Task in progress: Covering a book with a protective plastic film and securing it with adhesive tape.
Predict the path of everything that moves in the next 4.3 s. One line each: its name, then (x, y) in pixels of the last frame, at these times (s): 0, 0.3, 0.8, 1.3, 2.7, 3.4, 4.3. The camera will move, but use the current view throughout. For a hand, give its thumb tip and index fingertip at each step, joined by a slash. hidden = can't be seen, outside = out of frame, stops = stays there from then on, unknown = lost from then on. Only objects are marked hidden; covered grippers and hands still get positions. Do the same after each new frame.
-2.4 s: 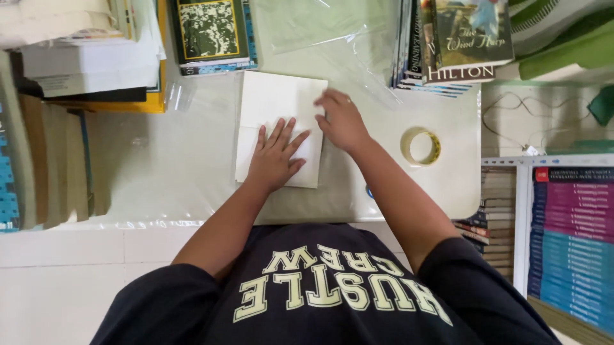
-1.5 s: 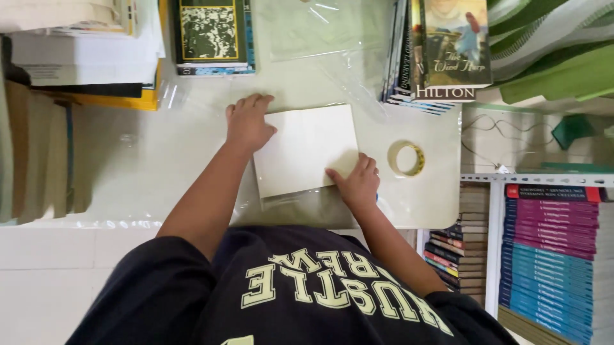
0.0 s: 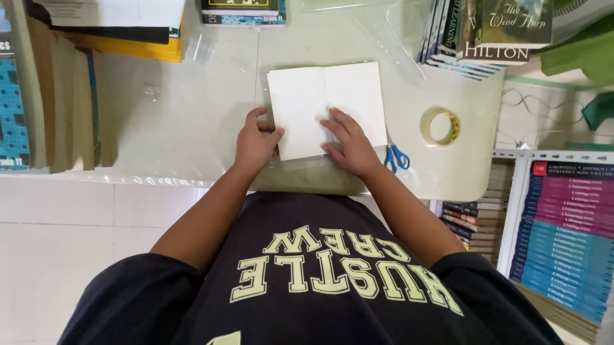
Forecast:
blue paperback book in clear plastic film: (326, 109) (336, 110) (349, 109) (370, 102) (335, 101) (347, 105) (350, 108)
left hand: (281, 129)/(263, 108) (296, 145)/(282, 126) (319, 135)/(313, 130) (367, 129)/(369, 122) (338, 147)/(345, 131) (348, 145)/(354, 127) (353, 152)/(362, 124)
right hand: (324, 146)/(323, 121) (331, 164)/(329, 138) (341, 167)/(352, 134) (413, 121)/(405, 116) (364, 137)/(368, 126) (376, 140)/(379, 131) (382, 119)/(388, 117)

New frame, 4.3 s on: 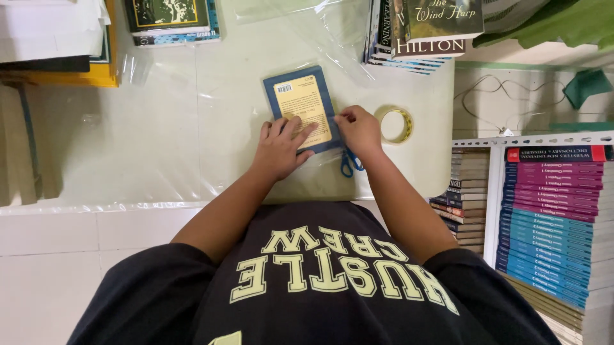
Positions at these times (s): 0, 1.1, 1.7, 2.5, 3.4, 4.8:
roll of clear tape with yellow core: (393, 125) (321, 115) (300, 107) (329, 113) (356, 124) (370, 151)
blue-handled scissors: (348, 159) (348, 159) (348, 159) (348, 159) (362, 145) (396, 150)
left hand: (311, 154)/(315, 125) (332, 131)/(330, 124) (310, 124)/(305, 117) (326, 136)/(312, 127) (351, 121)/(349, 107) (349, 143)/(384, 97)
right hand: (337, 118)/(344, 115) (335, 113)/(339, 107) (334, 99)/(341, 94) (353, 104)/(361, 98) (357, 153)/(367, 145) (384, 177)/(399, 165)

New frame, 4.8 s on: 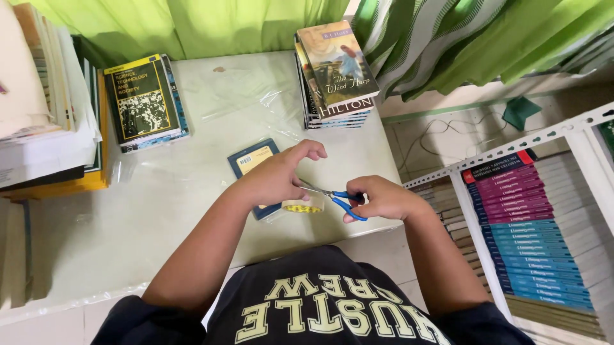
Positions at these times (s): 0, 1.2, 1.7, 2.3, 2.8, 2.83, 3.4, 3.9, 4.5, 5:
roll of clear tape with yellow core: (303, 202) (283, 215) (281, 219) (286, 222) (294, 214) (295, 212) (321, 167) (315, 165) (330, 158) (330, 158)
blue-handled scissors: (336, 196) (328, 197) (326, 199) (342, 183) stops
cut strip of clear tape: hidden hidden (317, 162) (321, 166) (343, 155) (341, 156) hidden hidden (305, 180) (308, 198)
left hand: (306, 198)/(323, 155) (296, 209)/(311, 153) (300, 213)/(313, 154) (303, 213)/(310, 150) (308, 199)/(318, 151) (309, 196)/(320, 150) (310, 179)/(309, 140) (284, 191)/(287, 170) (292, 189)/(295, 176) (295, 194)/(302, 187)
right hand: (346, 221)/(359, 207) (338, 210)/(348, 190) (337, 219)/(348, 188) (333, 162)/(334, 151) (346, 158)/(352, 135) (345, 161)/(353, 134) (326, 180)/(339, 140) (316, 181)/(312, 150) (311, 188)/(323, 156) (292, 209)/(321, 165)

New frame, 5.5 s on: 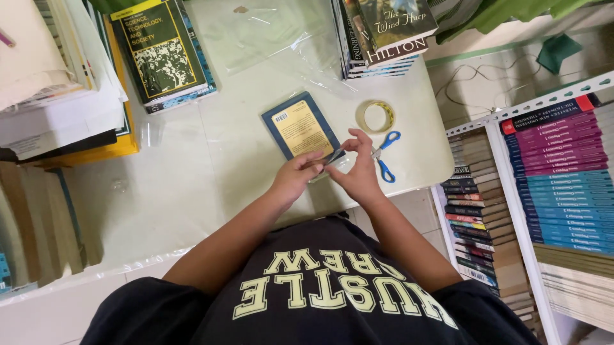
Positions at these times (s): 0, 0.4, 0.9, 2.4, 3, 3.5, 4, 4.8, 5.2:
blue paperback book in clear plastic film: (302, 133) (302, 133) (302, 133) (302, 133) (302, 133) (302, 133) (302, 133) (276, 141) (265, 146)
cut strip of clear tape: (331, 160) (332, 161) (341, 165) (346, 161) (346, 167) (338, 155) (337, 149) hidden hidden
left hand: (319, 164)/(324, 151) (317, 168)/(318, 164) (330, 170)/(331, 165) (325, 169)/(325, 155) (343, 172)/(340, 169) (334, 158)/(330, 158) (336, 163)/(333, 148) (315, 161)/(306, 146) (309, 165)/(299, 140)
right hand: (328, 169)/(351, 132) (345, 161)/(348, 160) (355, 164)/(360, 149) (359, 165)/(394, 123) (352, 168)/(358, 129) (346, 155)/(338, 146) (348, 139)/(342, 139) (345, 156)/(346, 133) (327, 173)/(325, 151)

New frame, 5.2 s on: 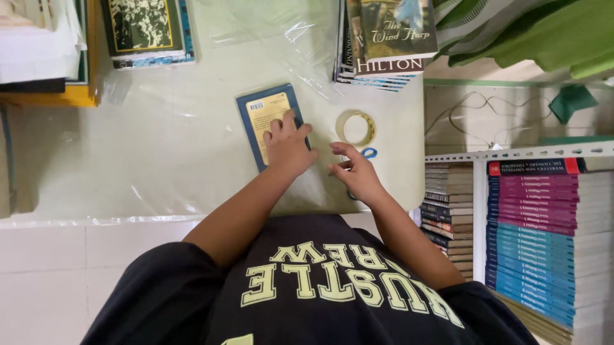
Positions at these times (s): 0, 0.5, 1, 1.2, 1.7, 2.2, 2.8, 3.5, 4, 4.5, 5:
blue paperback book in clear plastic film: (273, 127) (241, 125) (266, 123) (274, 115) (276, 121) (266, 115) (293, 119) (312, 123) (310, 119) (313, 123) (331, 119)
left hand: (314, 156)/(309, 129) (225, 161)/(239, 150) (269, 160)/(268, 134) (311, 164)/(313, 124) (303, 153)/(313, 150) (298, 159)/(296, 159) (311, 158)/(311, 156) (309, 158)/(308, 156) (299, 172)/(315, 160) (313, 156)/(317, 152) (329, 157)/(331, 151)
right hand: (330, 168)/(332, 146) (295, 162)/(301, 124) (299, 152)/(315, 119) (336, 139)/(356, 122) (369, 153)/(384, 147) (314, 162)/(333, 136) (311, 174)/(340, 141) (307, 158)/(336, 127) (304, 166)/(333, 135) (301, 176)/(331, 152) (300, 176)/(332, 157)

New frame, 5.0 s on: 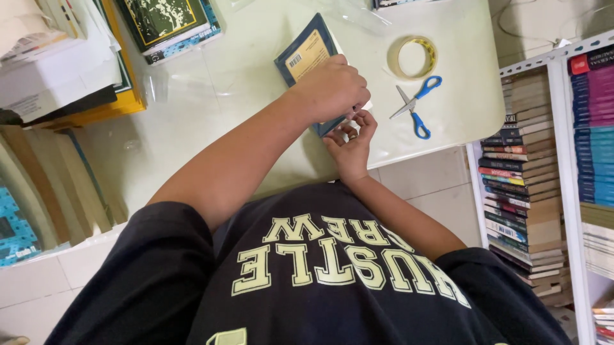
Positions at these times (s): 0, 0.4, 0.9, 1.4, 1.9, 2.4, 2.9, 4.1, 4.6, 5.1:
blue paperback book in clear plastic film: (321, 73) (323, 72) (321, 73) (312, 77) (311, 70) (310, 68) (309, 68) (323, 66) (330, 69) (345, 82)
left hand: (349, 113)/(350, 106) (348, 116)/(352, 107) (339, 120)/(338, 113) (275, 127)/(277, 112) (271, 125)/(255, 107) (271, 120)/(265, 114) (270, 119)/(265, 113) (327, 91)/(288, 59) (316, 74)/(291, 62) (326, 92)/(318, 76)
right hand: (325, 140)/(355, 112) (321, 137)/(353, 110) (316, 133)/(348, 106) (322, 129)/(343, 95) (318, 118)/(324, 67) (317, 115)/(331, 64) (314, 114)/(329, 65) (355, 68)/(385, 20) (359, 87)/(379, 48) (384, 12)/outside

